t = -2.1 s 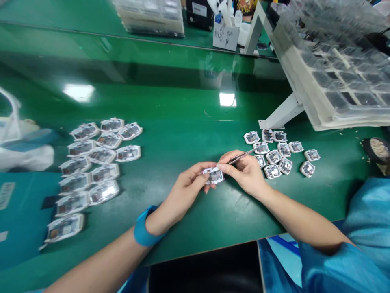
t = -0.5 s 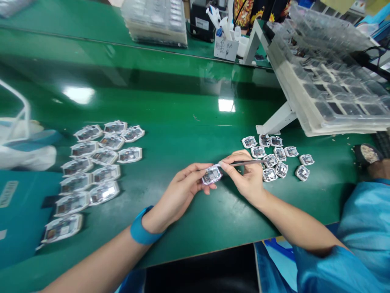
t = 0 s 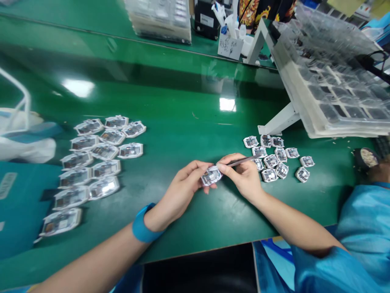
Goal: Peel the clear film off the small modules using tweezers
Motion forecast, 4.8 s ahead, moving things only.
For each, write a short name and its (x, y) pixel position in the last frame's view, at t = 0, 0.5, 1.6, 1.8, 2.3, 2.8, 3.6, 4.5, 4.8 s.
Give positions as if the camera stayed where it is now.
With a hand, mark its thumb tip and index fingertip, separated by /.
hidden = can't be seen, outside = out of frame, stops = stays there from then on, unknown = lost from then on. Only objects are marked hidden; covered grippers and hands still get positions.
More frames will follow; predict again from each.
metal tweezers: (236, 163) (238, 175) (236, 166) (234, 164) (232, 164) (234, 166) (237, 165) (211, 182) (204, 186)
small white module: (211, 176) (208, 178) (208, 178) (208, 177) (210, 176) (209, 176) (208, 173) (199, 154) (201, 114)
left hand: (212, 166)/(214, 170) (211, 166)/(212, 171) (214, 168)/(214, 174) (214, 168)/(213, 173) (215, 169)/(214, 171) (215, 170)/(214, 170) (217, 181)/(215, 169) (213, 160)/(205, 149) (215, 118)/(209, 113)
right hand: (218, 166)/(221, 164) (217, 178)/(218, 178) (218, 172)/(219, 171) (218, 170)/(221, 167) (217, 169)/(219, 167) (218, 169)/(218, 170) (218, 169)/(218, 169) (206, 182)/(205, 180) (204, 186)/(203, 183)

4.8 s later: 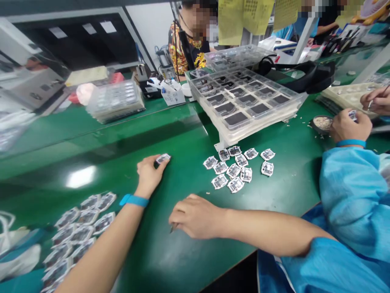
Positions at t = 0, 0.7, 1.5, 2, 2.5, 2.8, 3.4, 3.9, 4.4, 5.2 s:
metal tweezers: (172, 228) (173, 225) (189, 195) (186, 195) (188, 201) (188, 192) (190, 187) (185, 192) (187, 187) (188, 187)
small white module: (163, 160) (148, 163) stops
small white module: (210, 162) (193, 167) (172, 206) (169, 208) stops
left hand: (170, 159)/(168, 156) (196, 173)/(193, 165) (173, 209)/(175, 203) (169, 210)/(173, 201) (172, 209)/(176, 203) (169, 205)/(174, 204) (169, 206)/(173, 205) (171, 206)/(173, 201) (173, 209)/(173, 202) (174, 210)/(174, 202)
right hand: (171, 228)/(173, 224) (170, 227)/(171, 226) (175, 203)/(174, 204) (175, 205)/(173, 203) (171, 210)/(169, 211) (172, 204)/(174, 203) (174, 199)/(179, 195) (172, 202)/(176, 199) (171, 199)/(179, 195) (174, 199)/(179, 195)

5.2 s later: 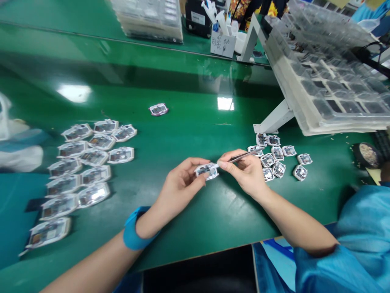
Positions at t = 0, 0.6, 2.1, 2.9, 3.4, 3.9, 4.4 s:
metal tweezers: (236, 158) (235, 161) (232, 159) (233, 160) (234, 157) (233, 162) (237, 172)
left hand: (211, 175)/(210, 166) (210, 167)/(210, 164) (211, 173)/(214, 166) (211, 173)/(213, 166) (203, 164)/(209, 163) (207, 164)/(208, 170) (208, 166)/(207, 171)
right hand: (218, 164)/(221, 161) (216, 164)/(218, 164) (215, 163)/(218, 163) (216, 165)/(219, 164) (218, 161)/(220, 157) (214, 167)/(215, 165) (213, 175)/(213, 176)

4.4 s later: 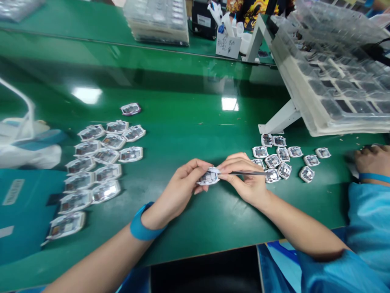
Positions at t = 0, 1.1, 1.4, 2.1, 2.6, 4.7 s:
metal tweezers: (243, 173) (237, 164) (236, 162) (237, 161) (233, 165) (251, 177)
small white module: (209, 177) (211, 177) (210, 176) (210, 174) (208, 174) (188, 118)
right hand: (219, 175)/(219, 175) (219, 170)/(220, 168) (219, 167)/(222, 165) (219, 165)/(221, 165) (219, 169)/(218, 168) (228, 176)/(225, 174)

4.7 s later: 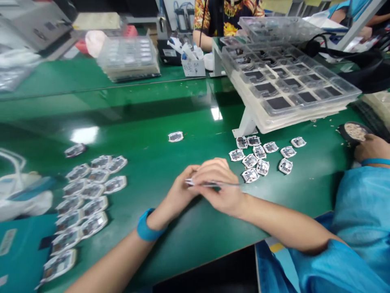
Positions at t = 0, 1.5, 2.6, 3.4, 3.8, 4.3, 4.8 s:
metal tweezers: (214, 184) (208, 166) (208, 172) (206, 166) (208, 165) (210, 168) (209, 169)
right hand: (190, 188)/(189, 187) (195, 171)/(197, 171) (192, 177)/(193, 178) (192, 172)/(198, 170) (193, 171)/(198, 169) (192, 174)/(195, 173) (193, 175)/(194, 175)

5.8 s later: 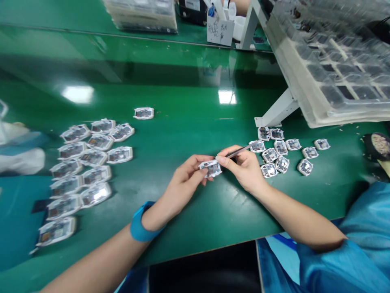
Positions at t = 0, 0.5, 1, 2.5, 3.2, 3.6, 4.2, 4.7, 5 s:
left hand: (212, 167)/(214, 162) (212, 166)/(214, 160) (211, 163)/(214, 159) (205, 160)/(211, 161) (206, 160)/(211, 161) (207, 161)/(212, 162) (201, 157)/(208, 159) (205, 158)/(206, 164) (204, 158)/(206, 165)
right hand: (216, 158)/(219, 158) (215, 159)/(220, 158) (217, 160)/(220, 159) (217, 156)/(219, 154) (221, 153)/(221, 152) (224, 148)/(222, 151) (222, 151)/(222, 148) (217, 157)/(218, 155) (216, 162)/(216, 161)

